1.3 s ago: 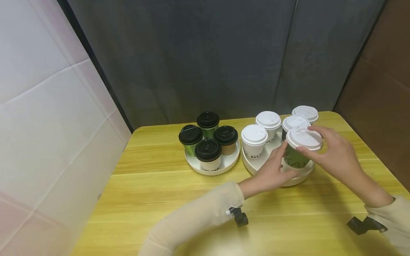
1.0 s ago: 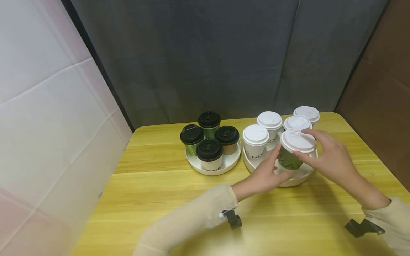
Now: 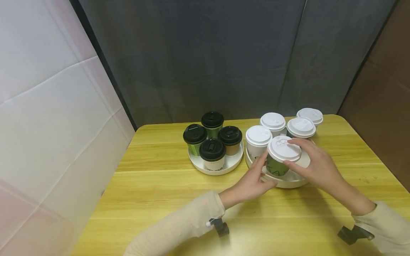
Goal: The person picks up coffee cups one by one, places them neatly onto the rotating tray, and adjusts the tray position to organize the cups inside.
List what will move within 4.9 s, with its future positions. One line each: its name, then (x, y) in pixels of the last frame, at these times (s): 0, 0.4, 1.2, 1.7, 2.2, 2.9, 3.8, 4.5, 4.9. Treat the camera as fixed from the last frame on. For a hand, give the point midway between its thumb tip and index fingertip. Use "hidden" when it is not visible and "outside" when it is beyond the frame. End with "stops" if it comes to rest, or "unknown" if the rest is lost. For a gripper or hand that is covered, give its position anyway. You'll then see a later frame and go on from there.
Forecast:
green cup with white lid: (281, 156) (279, 158) (278, 160) (275, 160) (275, 160) (276, 160) (275, 160) (266, 155) (263, 152)
white lettered cup with white lid: (258, 142) (258, 142) (258, 142) (258, 142) (258, 142) (258, 142) (258, 141) (260, 134) (262, 131)
white lettered cup with white lid: (273, 126) (273, 126) (273, 126) (273, 126) (273, 126) (273, 126) (273, 126) (281, 127) (285, 128)
dark gray cup with white lid: (299, 132) (299, 132) (299, 132) (299, 132) (299, 132) (299, 132) (299, 134) (306, 139) (308, 143)
left hand: (263, 163) (261, 166) (260, 169) (257, 169) (256, 169) (268, 196) (280, 199) (265, 191) (258, 186)
right hand: (277, 153) (275, 156) (272, 159) (270, 159) (270, 159) (288, 166) (287, 174) (284, 176) (282, 177)

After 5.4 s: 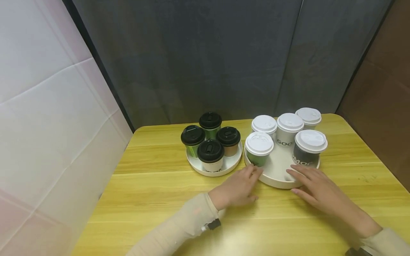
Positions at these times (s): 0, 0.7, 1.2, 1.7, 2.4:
left hand: (251, 181) (258, 187) (253, 184) (259, 183) (289, 142)
right hand: (279, 180) (278, 180) (276, 181) (297, 144) (302, 111)

